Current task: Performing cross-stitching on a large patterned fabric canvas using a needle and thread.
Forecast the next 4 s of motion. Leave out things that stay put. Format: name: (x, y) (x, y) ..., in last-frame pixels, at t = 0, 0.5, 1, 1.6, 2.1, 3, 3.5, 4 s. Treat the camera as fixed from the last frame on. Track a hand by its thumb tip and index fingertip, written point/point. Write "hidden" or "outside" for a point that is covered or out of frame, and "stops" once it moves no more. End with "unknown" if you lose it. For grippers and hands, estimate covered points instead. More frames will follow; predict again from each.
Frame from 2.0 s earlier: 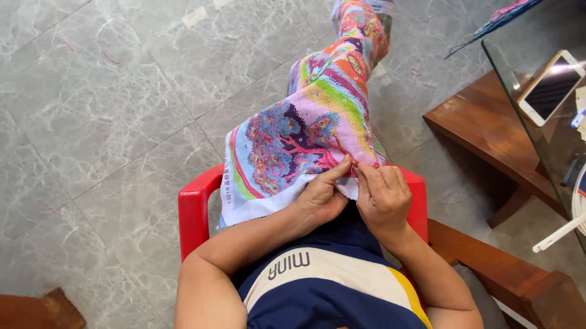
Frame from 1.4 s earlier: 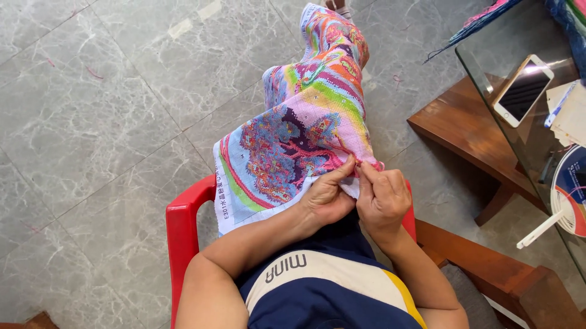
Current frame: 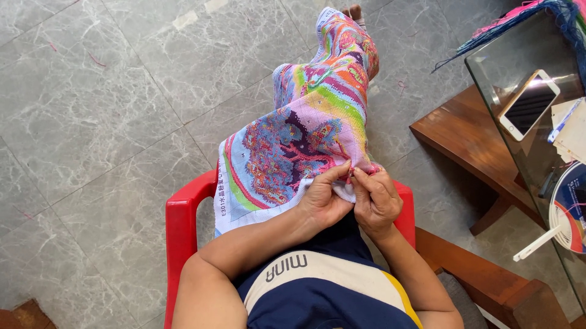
colorful patterned cross-stitch canvas: (309, 119) (309, 118) (305, 113) (294, 117) (295, 125) (295, 117) stops
needle with pink thread: (352, 170) (353, 168) (349, 173) (323, 188) (326, 178) (404, 97) (322, 183) (319, 181)
left hand: (353, 160)/(358, 162) (352, 162)/(356, 163) (347, 168)/(352, 159) (315, 181)/(319, 171) (307, 185)/(311, 171) (305, 190)/(310, 178) (308, 180)/(309, 164) (298, 176)/(296, 159)
right hand: (352, 174)/(355, 169) (354, 171)/(356, 168) (349, 178)/(355, 172) (318, 194)/(331, 168) (325, 179)/(328, 174) (450, 75)/(449, 82) (325, 184)/(322, 182) (320, 181)/(319, 179)

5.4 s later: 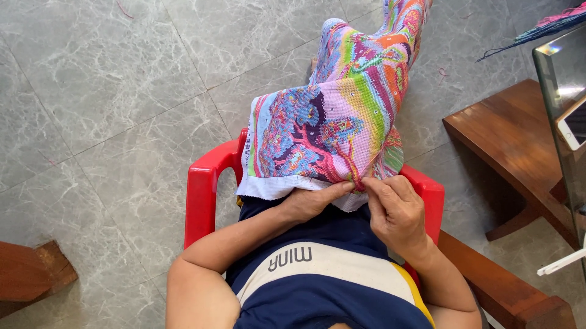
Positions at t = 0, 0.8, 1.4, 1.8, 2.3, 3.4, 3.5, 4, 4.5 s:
needle with pink thread: (363, 181) (364, 180) (365, 179) (364, 177) (363, 177) (359, 173) (358, 173) (363, 173) (417, 180)
left hand: (353, 183)/(357, 166) (359, 183)/(364, 169) (351, 177)/(356, 165) (352, 177)/(357, 163) (358, 181)/(359, 169) (353, 172)/(356, 160) (354, 172)/(357, 158) (362, 185)/(364, 170) (350, 180)/(349, 155)

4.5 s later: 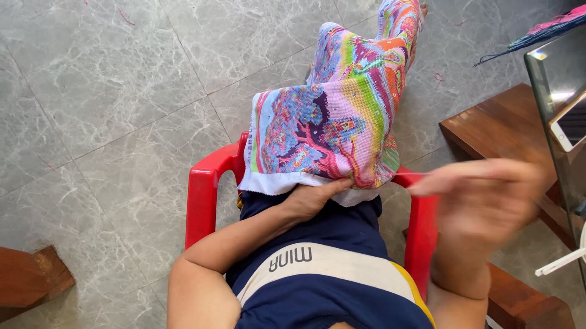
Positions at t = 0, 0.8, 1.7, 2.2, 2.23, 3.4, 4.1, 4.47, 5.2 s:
needle with pink thread: (417, 179) (360, 171) (362, 175) (363, 175) (363, 175) (365, 172) (382, 153) (445, 102) (364, 175)
left hand: (351, 180)/(349, 156) (352, 179)/(353, 159) (352, 179)/(354, 158) (353, 178)/(352, 162) (352, 179)/(352, 162) (357, 177)/(360, 160) (359, 183)/(360, 168) (353, 178)/(354, 155) (353, 172)/(356, 157)
right hand: (478, 181)/(475, 182) (368, 176)/(362, 171) (369, 180)/(363, 175) (372, 180)/(365, 176) (372, 179)/(365, 175) (370, 175)/(365, 173) (422, 124)/(421, 135) (488, 101)/(487, 106) (369, 178)/(364, 174)

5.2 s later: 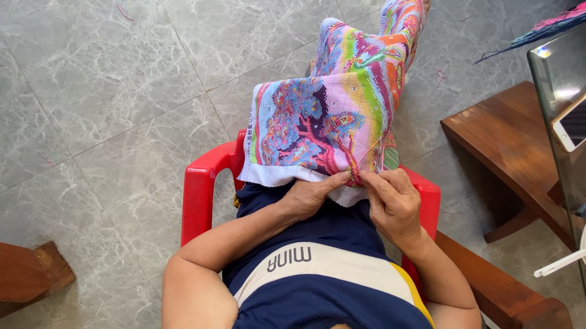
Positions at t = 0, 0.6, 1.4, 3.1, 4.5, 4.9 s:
needle with pink thread: (361, 175) (362, 175) (357, 173) (384, 206) (366, 171) (367, 168)
left hand: (350, 172)/(353, 157) (352, 172)/(354, 157) (357, 176)/(359, 160) (351, 169)/(355, 149) (360, 173)/(361, 157) (365, 164)/(369, 162)
right hand: (366, 178)/(361, 174) (367, 176)/(363, 175) (356, 174)/(361, 171) (400, 219)/(392, 219) (370, 173)/(368, 172) (371, 171)/(370, 169)

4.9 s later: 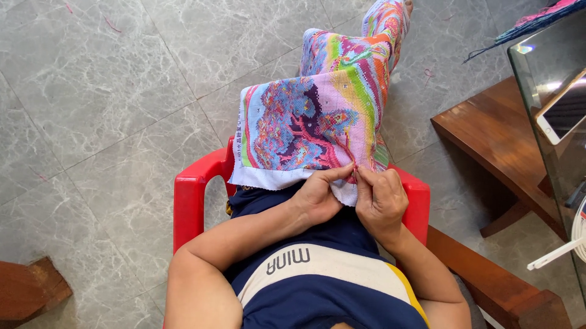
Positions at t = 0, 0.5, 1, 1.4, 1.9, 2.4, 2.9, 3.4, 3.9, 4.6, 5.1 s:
needle with pink thread: (356, 168) (352, 168) (350, 168) (351, 174) (350, 166) (343, 164) (379, 121) (394, 150) (343, 166) stops
left hand: (355, 164)/(360, 162) (349, 167)/(351, 162) (351, 167)/(352, 160) (347, 168)/(348, 163) (343, 166)/(340, 151) (349, 171)/(346, 163) (339, 173)/(339, 154) (336, 173)/(333, 146) (331, 166)/(331, 148) (330, 165)/(330, 149) (340, 168)/(342, 155)
right hand: (360, 171)/(360, 170) (354, 170)/(356, 169) (350, 170)/(356, 169) (350, 173)/(357, 174) (351, 167)/(360, 161) (346, 161)/(346, 162) (415, 80)/(414, 76) (428, 125)/(422, 125) (349, 170)/(346, 166) stops

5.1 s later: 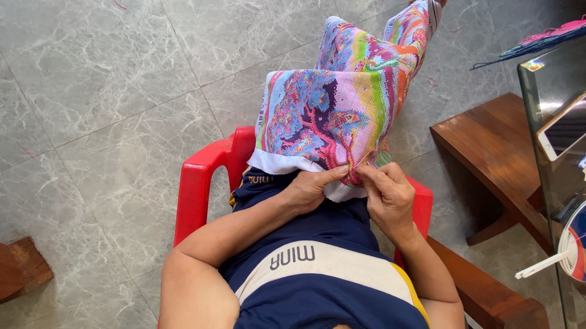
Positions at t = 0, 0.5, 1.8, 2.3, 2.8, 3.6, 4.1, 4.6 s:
needle with pink thread: (356, 170) (364, 170) (360, 177) (350, 184) (361, 176) (362, 175) (359, 172) (358, 170)
left hand: (352, 168)/(354, 156) (362, 181)/(360, 162) (350, 175)/(352, 161) (349, 174)/(351, 160) (349, 175)/(353, 160) (353, 176)/(353, 164) (350, 169)/(350, 156) (354, 170)/(356, 157)
right hand: (363, 172)/(357, 168) (367, 177)/(363, 168) (367, 180)/(362, 176) (358, 184)/(353, 182) (368, 181)/(363, 177) (369, 180)/(363, 176) (365, 174)/(360, 172) (365, 172)/(359, 170)

